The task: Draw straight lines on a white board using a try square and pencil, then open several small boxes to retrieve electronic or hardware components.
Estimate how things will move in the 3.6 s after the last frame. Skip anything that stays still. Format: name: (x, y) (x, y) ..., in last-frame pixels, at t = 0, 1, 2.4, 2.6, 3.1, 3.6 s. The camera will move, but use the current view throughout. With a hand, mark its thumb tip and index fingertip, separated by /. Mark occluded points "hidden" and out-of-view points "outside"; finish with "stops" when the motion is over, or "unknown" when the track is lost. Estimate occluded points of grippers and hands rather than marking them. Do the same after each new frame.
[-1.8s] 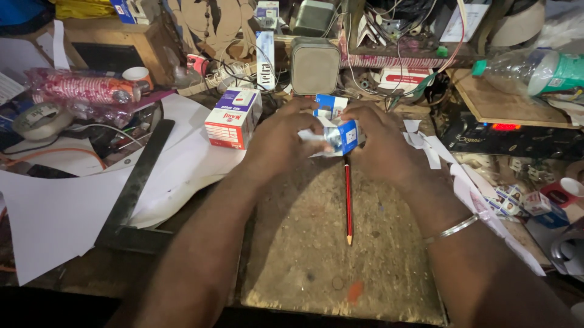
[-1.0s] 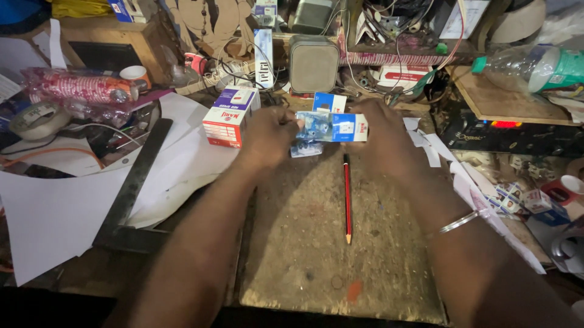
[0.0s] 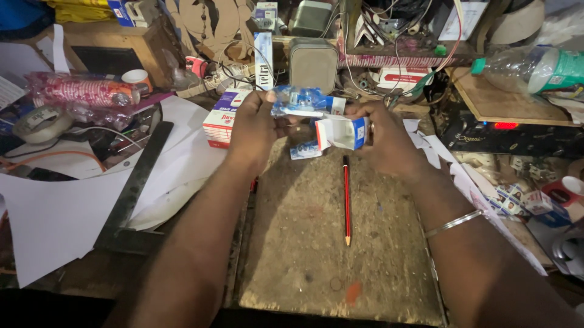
blue, white and red socket box: (345, 133) (325, 126) (335, 140) (392, 96) (493, 167) (508, 163)
curved white paper scrap: (423, 144) (423, 144) (423, 144) (423, 144) (423, 144) (394, 156)
left hand: (271, 93)/(280, 101) (309, 114)/(310, 95) (337, 141)/(330, 102) (333, 138)/(328, 101) (329, 140)/(323, 110) (329, 141)/(324, 115)
right hand: (346, 146)/(358, 115) (322, 159)/(333, 97) (338, 149)/(337, 114) (376, 124)/(401, 75) (479, 170)/(484, 145) (407, 168)/(401, 158)

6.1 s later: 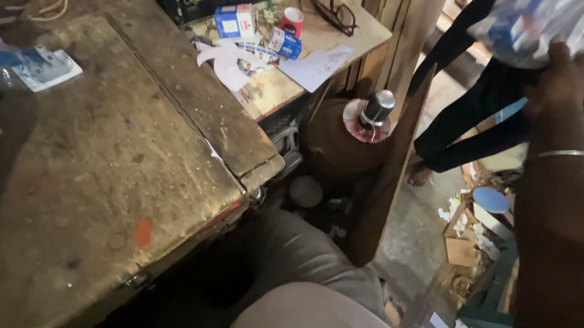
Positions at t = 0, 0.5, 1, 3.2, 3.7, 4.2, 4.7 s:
large clear plastic bag: (534, 32) (497, 30) outside outside outside outside outside
right hand: (559, 44)/(564, 45) (516, 26)/(509, 16) (360, 20)/outside unknown

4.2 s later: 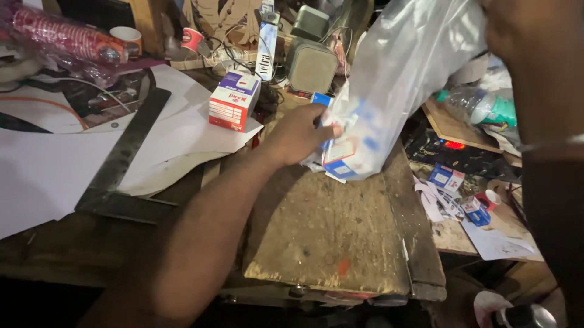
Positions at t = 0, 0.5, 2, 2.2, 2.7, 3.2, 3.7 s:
large clear plastic bag: (397, 91) (379, 102) (396, 101) (393, 99) (392, 104) (378, 104) (379, 124)
left hand: (339, 133)/(334, 122) (319, 100)/(317, 102) (331, 137)/(335, 124) (332, 148)/(337, 132) (330, 138)/(325, 127) (296, 111)/(297, 107) (303, 128)/(312, 116)
right hand: (465, 30)/outside (346, 164)/(346, 127) (343, 163)/(354, 143) (349, 161)/(354, 147) (354, 161)/(356, 148) (373, 148)/(375, 142) (395, 146)/(398, 129)

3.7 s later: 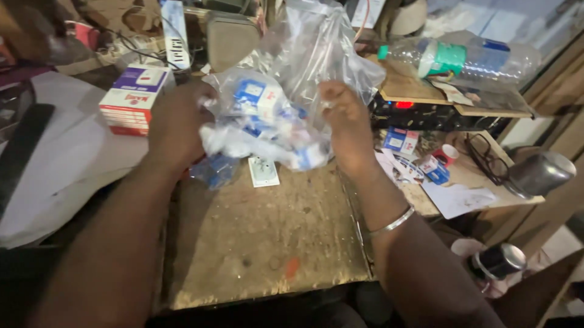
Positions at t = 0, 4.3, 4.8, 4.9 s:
left hand: (206, 117)/(214, 100) (228, 89)/(227, 92) (247, 110)/(233, 117) (255, 122)/(236, 120)

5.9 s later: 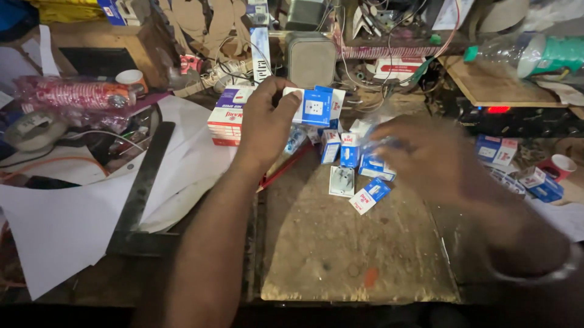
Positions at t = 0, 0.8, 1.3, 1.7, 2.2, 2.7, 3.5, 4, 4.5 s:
blue translucent plastic packet: (383, 141) (568, 248) hidden hidden hidden hidden hidden hidden hidden
blue, white and red socket box: (309, 106) (337, 125) (340, 131) (346, 133) (344, 139) (349, 136) (350, 139) stops
left hand: (298, 98)/(297, 96) (331, 119)/(326, 125) (343, 138)/(329, 115) (327, 124)/(335, 119) (326, 140)/(328, 118) (316, 133)/(338, 124) (335, 136)/(321, 120) (329, 153)/(338, 128) (332, 144)/(337, 133)
right hand: (379, 165)/(372, 151) (331, 158)/(334, 108) (351, 132)/(352, 104) (340, 156)/(341, 110) (350, 156)/(338, 117) (349, 155)/(345, 112) (347, 159)/(344, 118) (347, 153)/(345, 113) (347, 158)/(342, 118)

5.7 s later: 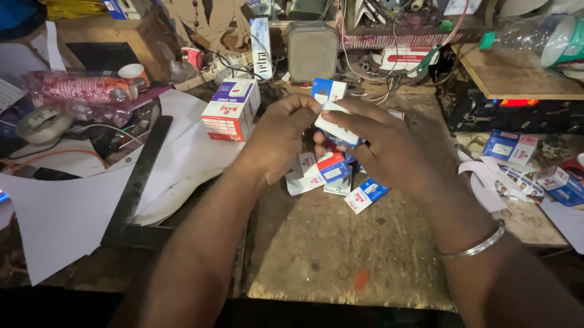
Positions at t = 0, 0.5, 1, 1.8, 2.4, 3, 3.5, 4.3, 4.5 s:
blue, white and red socket box: (324, 169) (324, 169) (324, 169) (324, 169) (328, 156) (341, 123) (338, 125) (359, 126) (510, 82)
white socket in blue plastic wrap: (339, 126) (340, 131) (351, 126) (349, 135) (374, 170) stops
left hand: (313, 104)/(317, 108) (321, 106)/(322, 124) (324, 113)/(334, 134) (323, 129)/(325, 118) (310, 183)/(321, 135) (338, 150)/(344, 91) (333, 117)/(325, 76) (345, 137)/(338, 82) (343, 126)/(334, 74)
right hand: (346, 147)/(334, 109) (358, 129)/(345, 109) (375, 109)/(368, 112) (370, 136)/(360, 120) (367, 162)/(352, 125) (345, 152)/(358, 102) (334, 156)/(339, 101) (361, 138)/(368, 91) (504, 108)/(547, 66)

